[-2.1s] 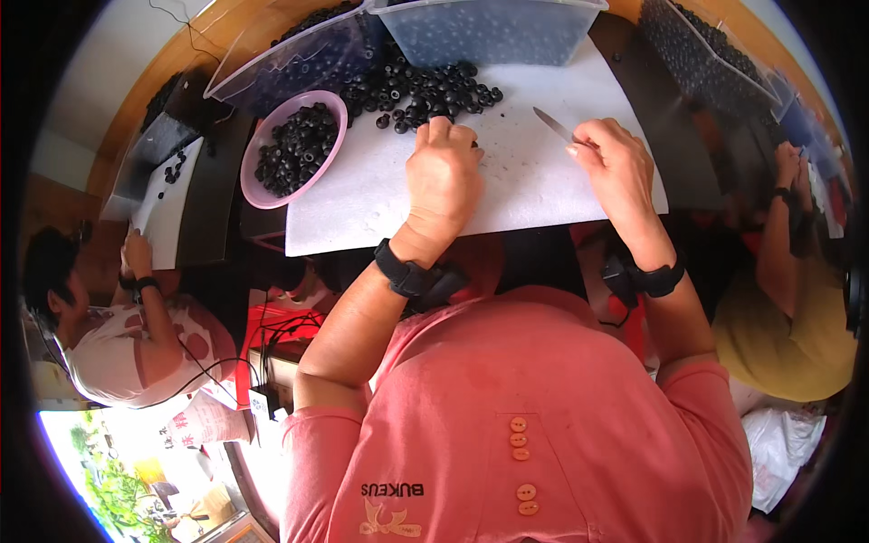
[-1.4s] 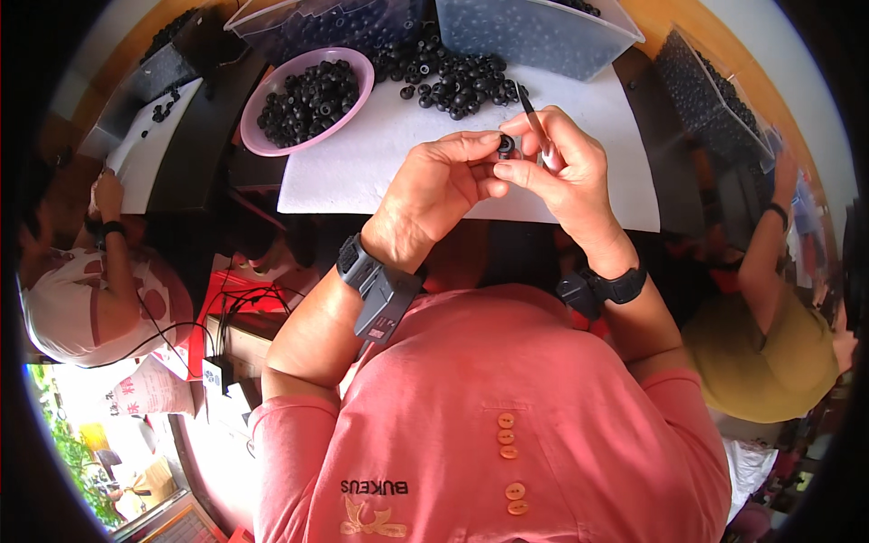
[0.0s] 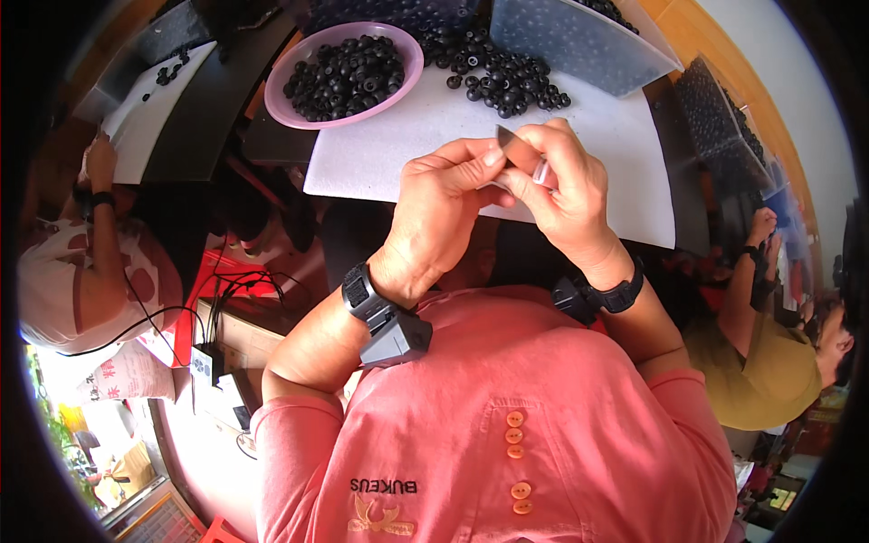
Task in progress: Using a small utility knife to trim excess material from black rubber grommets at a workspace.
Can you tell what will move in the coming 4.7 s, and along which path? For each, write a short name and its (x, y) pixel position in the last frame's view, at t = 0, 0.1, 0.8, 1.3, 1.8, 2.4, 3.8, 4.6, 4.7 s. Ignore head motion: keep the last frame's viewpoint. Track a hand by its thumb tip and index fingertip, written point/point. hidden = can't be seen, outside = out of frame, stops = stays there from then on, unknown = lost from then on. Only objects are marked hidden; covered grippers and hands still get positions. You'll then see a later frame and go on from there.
small utility knife: (527, 157) (532, 143) (541, 122) (535, 121) (532, 122) (567, 114) (561, 111) (546, 121) (544, 122)
black rubber grommet: hidden (487, 140) (504, 128) (518, 125) (518, 127) (512, 119) hidden hidden hidden
left hand: (490, 147)/(511, 148) (477, 140)/(497, 138) (494, 124)/(511, 122) (507, 119)/(520, 124) (507, 118)/(519, 129) (504, 111)/(519, 116) (490, 121)/(487, 110) (518, 116)/(529, 123) (518, 116)/(530, 124)
right hand: (505, 169)/(521, 139) (506, 165)/(526, 128) (544, 126)/(540, 135) (537, 116)/(540, 143) (534, 119)/(541, 148) (564, 111)/(556, 139) (561, 107)/(552, 133) (546, 121)/(542, 144) (545, 122)/(541, 144)

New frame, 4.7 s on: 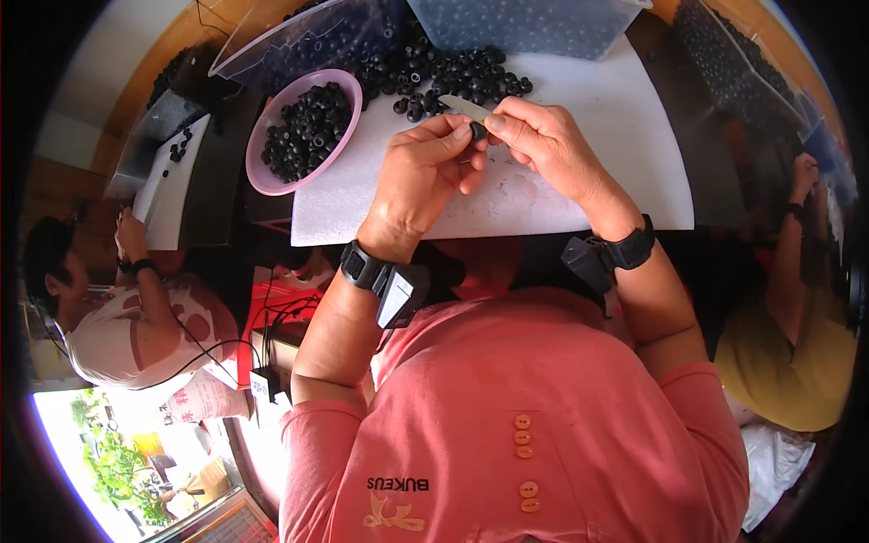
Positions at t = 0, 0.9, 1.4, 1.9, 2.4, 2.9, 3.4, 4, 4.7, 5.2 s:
small utility knife: (492, 119) (494, 119) (494, 121) (491, 123) (491, 126) (529, 99) (520, 101) (510, 104) (504, 114) (494, 119)
black rubber grommet: (477, 130) (474, 126) (475, 129) (477, 131) (476, 135) (379, 102) hidden hidden hidden hidden
black rubber grommet: hidden hidden hidden hidden hidden (452, 121) (452, 121) (452, 121) (467, 125) (478, 130)
left hand: (461, 123)/(478, 127) (457, 120)/(473, 122) (458, 122)/(474, 127) (461, 123)/(474, 129) (460, 123)/(473, 133) (365, 100)/(381, 92) (418, 118)/(413, 102) (447, 140)/(439, 114) (454, 119)/(472, 120) (465, 125)/(479, 126)
right hand: (489, 121)/(499, 143) (492, 118)/(504, 141) (491, 121)/(505, 139) (490, 124)/(506, 140) (488, 129)/(504, 139) (526, 89)/(525, 122) (518, 91)/(519, 123) (511, 99)/(513, 129) (503, 109)/(505, 134) (492, 118)/(504, 133)

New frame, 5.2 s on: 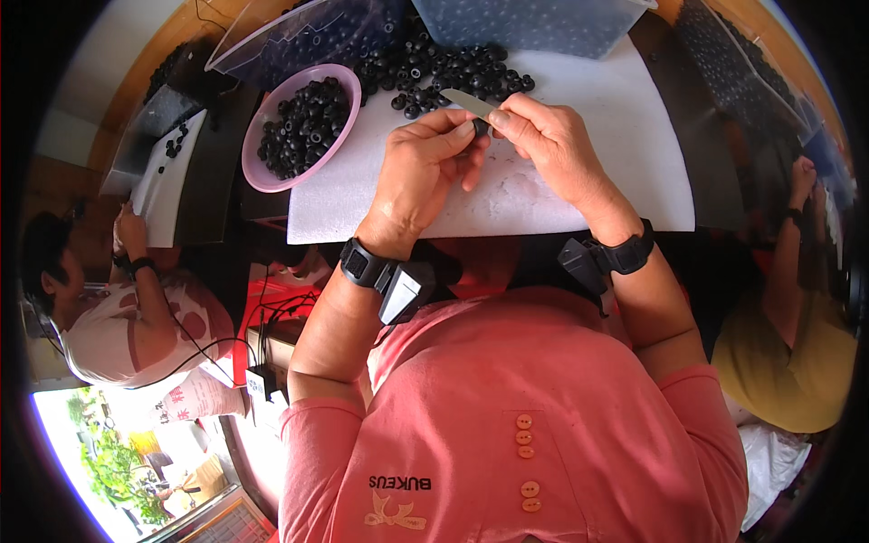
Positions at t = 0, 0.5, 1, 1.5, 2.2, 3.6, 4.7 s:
small utility knife: (496, 115) (495, 120) (483, 144) (531, 97) (548, 94) (527, 96) (471, 109)
black rubber grommet: hidden hidden hidden hidden hidden (443, 112) (459, 124)
left hand: (466, 122)/(480, 123) (467, 122)/(479, 126) (459, 115)/(474, 118) (317, 114)/(322, 101) (468, 112)/(461, 95) (441, 115)/(437, 105) (446, 118)/(460, 120)
right hand: (494, 114)/(505, 130) (492, 118)/(507, 132) (486, 139)/(501, 147) (531, 88)/(525, 118) (547, 78)/(531, 101) (524, 94)/(510, 101) (466, 104)/(484, 133)

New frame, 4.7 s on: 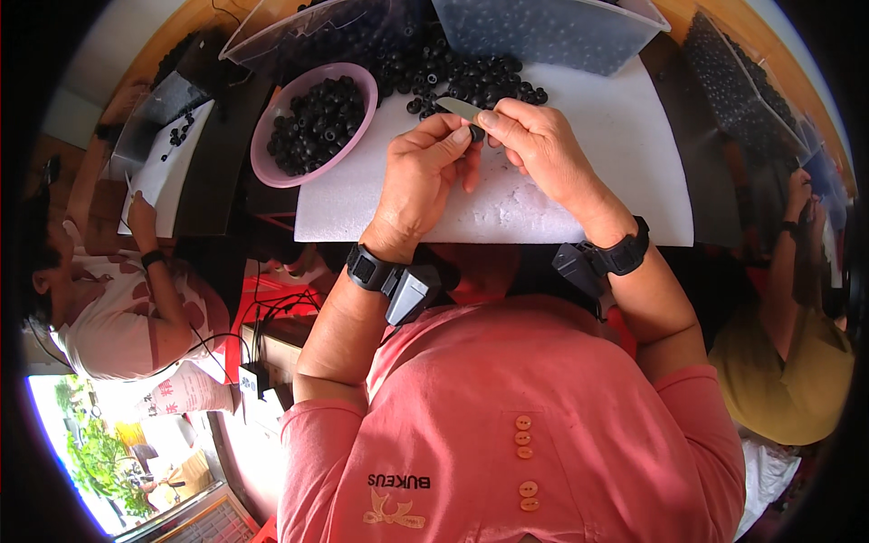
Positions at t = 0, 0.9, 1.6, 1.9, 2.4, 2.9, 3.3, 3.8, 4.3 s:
small utility knife: (487, 119) (482, 144) (522, 106) (528, 106) (526, 106) (524, 105) (520, 107) (501, 117) (498, 119)
black rubber grommet: hidden hidden (430, 115) (430, 115) (434, 122) (429, 116) (430, 119) (491, 126) (489, 129)
left hand: (464, 127)/(477, 129) (453, 121)/(472, 123) (320, 111)/(327, 101) (342, 110)/(344, 97) (413, 124)/(422, 111) (425, 123)/(418, 110) (431, 127)/(425, 116) (468, 120)/(481, 123) (471, 128)/(482, 125)
right hand: (484, 114)/(498, 143) (478, 143)/(496, 156) (522, 98)/(518, 133) (529, 99)/(525, 133) (529, 100)/(525, 134) (527, 100)/(523, 133) (525, 103)/(521, 136) (503, 115)/(507, 139) (498, 118)/(505, 139)

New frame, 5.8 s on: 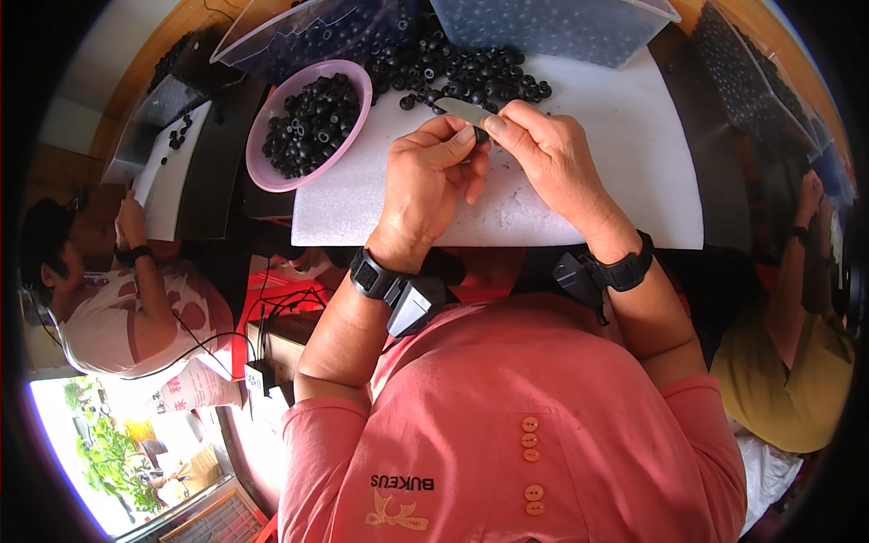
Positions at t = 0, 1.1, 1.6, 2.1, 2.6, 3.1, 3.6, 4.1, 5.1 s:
small utility knife: (492, 121) (503, 114) (497, 122) (497, 127) (496, 131) (526, 106) (510, 111) (546, 92) (558, 88)
black rubber grommet: (481, 134) (480, 132) (483, 138) (483, 140) (482, 144) (480, 134) (491, 149) hidden hidden
left hand: (468, 127)/(479, 135) (468, 125)/(488, 125) (472, 129)/(483, 138) (472, 130)/(482, 141) (472, 135)/(484, 142) (472, 125)/(492, 126) (479, 143)/(490, 137) (304, 122)/(307, 105) (471, 135)/(479, 113)
right hand: (491, 121)/(507, 141) (502, 114)/(509, 137) (496, 121)/(502, 141) (497, 123)/(505, 142) (495, 131)/(505, 147) (517, 114)/(521, 136) (502, 124)/(527, 138) (529, 103)/(540, 117) (540, 97)/(550, 116)

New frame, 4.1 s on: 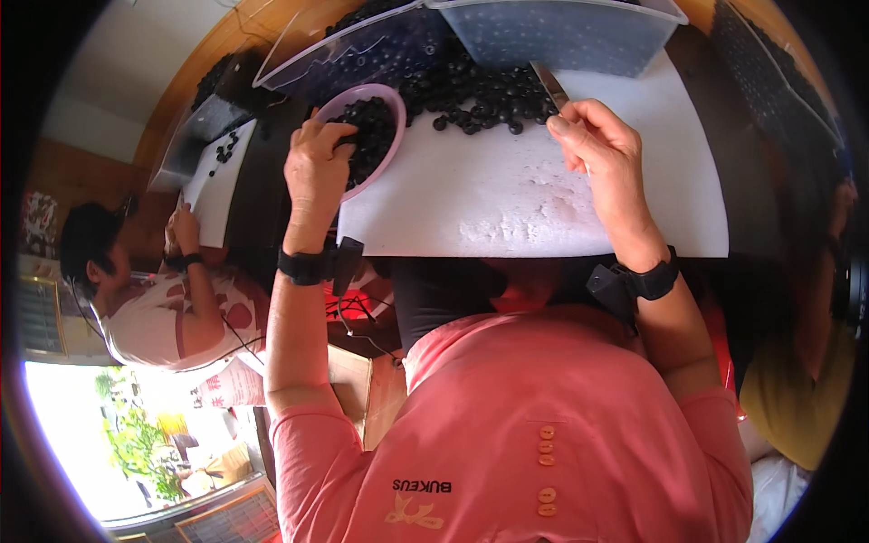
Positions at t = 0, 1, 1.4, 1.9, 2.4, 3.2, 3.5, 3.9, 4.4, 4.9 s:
small utility knife: (565, 109) (575, 104) (571, 106) (542, 122) (526, 136) (519, 145) (520, 146) (521, 149) (539, 127) (532, 140)
left hand: (346, 142)/(348, 126) (501, 152)/(507, 132) (514, 147)/(522, 129) (510, 149)/(522, 136) (499, 150)/(511, 144) (495, 150)/(506, 153) (496, 149)/(505, 154) (495, 150)/(508, 150) (491, 147)/(510, 142) (507, 153)/(519, 150)
right hand: (549, 121)/(561, 133) (559, 114)/(571, 132) (551, 118)/(567, 135) (525, 138)/(551, 148) (525, 136)/(535, 152) (519, 147)/(530, 156) (521, 147)/(530, 157) (518, 155)/(532, 164) (530, 137)/(548, 154) (521, 149)/(546, 161)

